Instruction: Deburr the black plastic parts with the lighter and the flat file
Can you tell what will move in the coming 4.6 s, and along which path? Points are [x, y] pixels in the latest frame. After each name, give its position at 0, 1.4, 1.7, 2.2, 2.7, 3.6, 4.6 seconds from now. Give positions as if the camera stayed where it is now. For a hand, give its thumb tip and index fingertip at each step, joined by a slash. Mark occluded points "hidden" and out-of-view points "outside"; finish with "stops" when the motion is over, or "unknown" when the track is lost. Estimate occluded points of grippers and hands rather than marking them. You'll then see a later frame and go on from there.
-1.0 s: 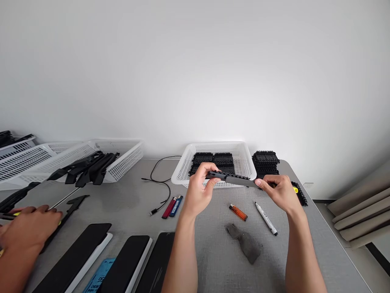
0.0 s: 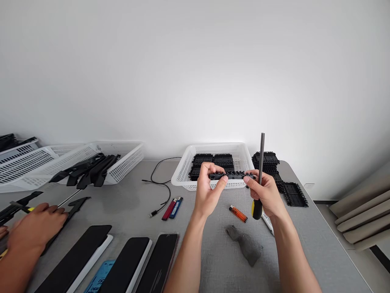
black plastic plate with toothed edges: [232, 176] [231, 173] [225, 176] [221, 182] [224, 181] [222, 182] [226, 184]
flat file with black and yellow handle: [260, 177] [260, 177] [254, 194] [259, 179] [253, 187] [251, 188] [261, 182]
left hand: [225, 176]/[215, 174] [219, 169]/[218, 162] [218, 176]/[215, 164] [209, 184]/[208, 179] [214, 179]/[214, 174] [214, 176]/[206, 175] [216, 177]/[209, 177]
right hand: [244, 177]/[244, 177] [245, 185]/[243, 182] [245, 198]/[238, 187] [254, 175]/[256, 189] [247, 183]/[261, 198] [246, 185]/[259, 199] [249, 183]/[259, 192]

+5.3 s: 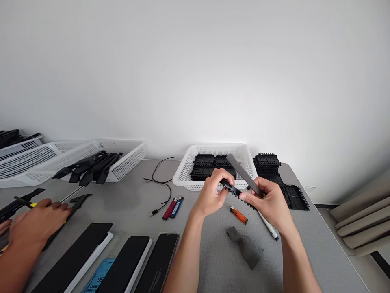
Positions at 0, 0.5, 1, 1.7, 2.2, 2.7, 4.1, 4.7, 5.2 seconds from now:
black plastic plate with toothed edges: [235, 191] [236, 193] [236, 181] [238, 174] [222, 171] [221, 172] [225, 175] [227, 175] [235, 173]
flat file with black and yellow handle: [257, 190] [256, 190] [263, 185] [272, 180] [267, 199] [262, 234] stops
gray cloth: [245, 246] [245, 246] [245, 246] [245, 246] [245, 246] [245, 246] [245, 246] [240, 243] [260, 212]
left hand: [225, 186]/[228, 186] [231, 186]/[231, 187] [223, 180]/[223, 184] [219, 169]/[219, 158] [212, 167]/[203, 157] [213, 167]/[204, 157] [217, 170]/[209, 157] [218, 171]/[213, 158] [223, 181]/[232, 184]
right hand: [241, 193]/[256, 199] [242, 192]/[255, 198] [254, 176]/[256, 187] [258, 174]/[257, 173] [262, 191]/[259, 184] [260, 227]/[257, 219] [264, 232]/[256, 220] [240, 239]/[233, 229] [258, 188]/[253, 187]

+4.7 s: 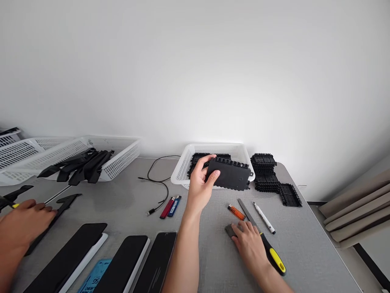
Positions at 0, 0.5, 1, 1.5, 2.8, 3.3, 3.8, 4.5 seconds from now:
black plastic plate with toothed edges: [229, 174] [237, 172] [243, 173] [240, 174] [226, 184] [228, 186] [221, 179] [225, 184]
gray cloth: [240, 238] [263, 207] [259, 183] hidden [262, 172] [247, 172] [239, 179] [243, 169]
left hand: [221, 170]/[215, 157] [226, 179]/[235, 182] [247, 195]/[255, 192] [234, 178]/[229, 166] [229, 174]/[227, 167] [229, 176]/[228, 168] [221, 171]/[218, 164] [227, 175]/[225, 166]
right hand: [238, 236]/[232, 227] [257, 186]/[252, 185] [259, 171]/[257, 170] unknown

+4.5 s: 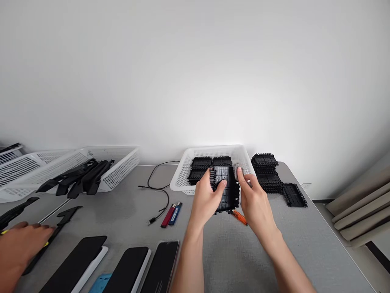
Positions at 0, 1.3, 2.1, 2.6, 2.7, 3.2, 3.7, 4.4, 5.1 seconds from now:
black plastic plate with toothed edges: [224, 188] [210, 180] [236, 185] [236, 186] [234, 185] [220, 179] [217, 180] [226, 182] [237, 192]
gray cloth: [239, 173] [230, 216] [243, 176] [243, 176] [239, 178] [229, 189] [241, 193] [248, 175] [241, 174]
left hand: [226, 178]/[224, 169] [209, 173]/[204, 165] [234, 182]/[231, 175] [235, 182]/[233, 176] [231, 180]/[229, 175] [220, 174]/[215, 170] [217, 174]/[211, 168] [206, 166]/[228, 165] [226, 174]/[236, 171]
right hand: [247, 190]/[236, 169] [242, 214]/[226, 213] [249, 184]/[242, 172] [245, 187]/[240, 176] [241, 190]/[236, 178] [234, 199]/[226, 186] [246, 195]/[236, 195] [250, 181]/[243, 171] [244, 188]/[238, 172]

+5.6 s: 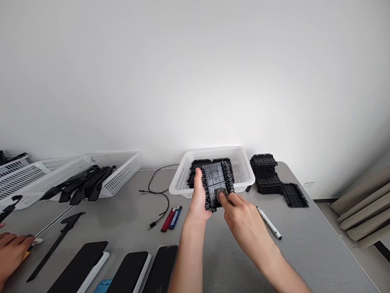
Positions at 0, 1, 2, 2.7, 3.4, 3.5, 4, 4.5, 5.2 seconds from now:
black plastic plate with toothed edges: [216, 185] [235, 192] [220, 184] [220, 183] [230, 188] [222, 184] [226, 188] [228, 191] [217, 189]
gray cloth: [221, 195] [236, 180] [245, 186] [210, 201] [225, 180] [214, 198] [234, 180] [247, 173] [236, 184]
left hand: [201, 168]/[221, 169] [225, 174]/[244, 178] [202, 169]/[217, 170] [209, 168]/[225, 169] [224, 173]/[239, 178] [210, 168]/[227, 170] [227, 175]/[225, 171] [227, 175]/[225, 170] [217, 173]/[216, 172]
right hand: [231, 207]/[220, 195] [236, 191]/[228, 178] [248, 191]/[236, 187] [222, 216]/[208, 198] [234, 199]/[221, 180] [228, 211]/[211, 197] [240, 190]/[232, 174] [252, 182]/[244, 169] [242, 192]/[231, 183]

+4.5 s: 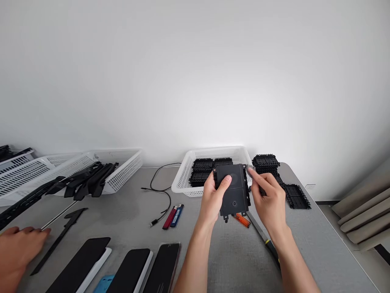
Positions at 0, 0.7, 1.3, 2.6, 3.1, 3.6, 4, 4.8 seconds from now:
black plastic plate with toothed edges: [232, 190] [221, 188] [226, 194] [224, 190] [234, 200] [222, 188] [234, 205] [215, 172]
gray cloth: [251, 173] [240, 183] [247, 172] [228, 193] [246, 175] [221, 217] [235, 178] [251, 189]
left hand: [232, 174]/[229, 169] [222, 173]/[220, 171] [227, 178]/[226, 172] [215, 171]/[215, 168] [218, 175]/[226, 173] [196, 169]/[213, 166] [218, 177]/[236, 178] [215, 172]/[209, 165]
right hand: [256, 182]/[248, 169] [246, 192]/[234, 183] [254, 187]/[246, 170] [243, 202]/[225, 196] [253, 187]/[243, 173] [241, 219]/[216, 221] [245, 193]/[229, 180] [256, 193]/[247, 187]

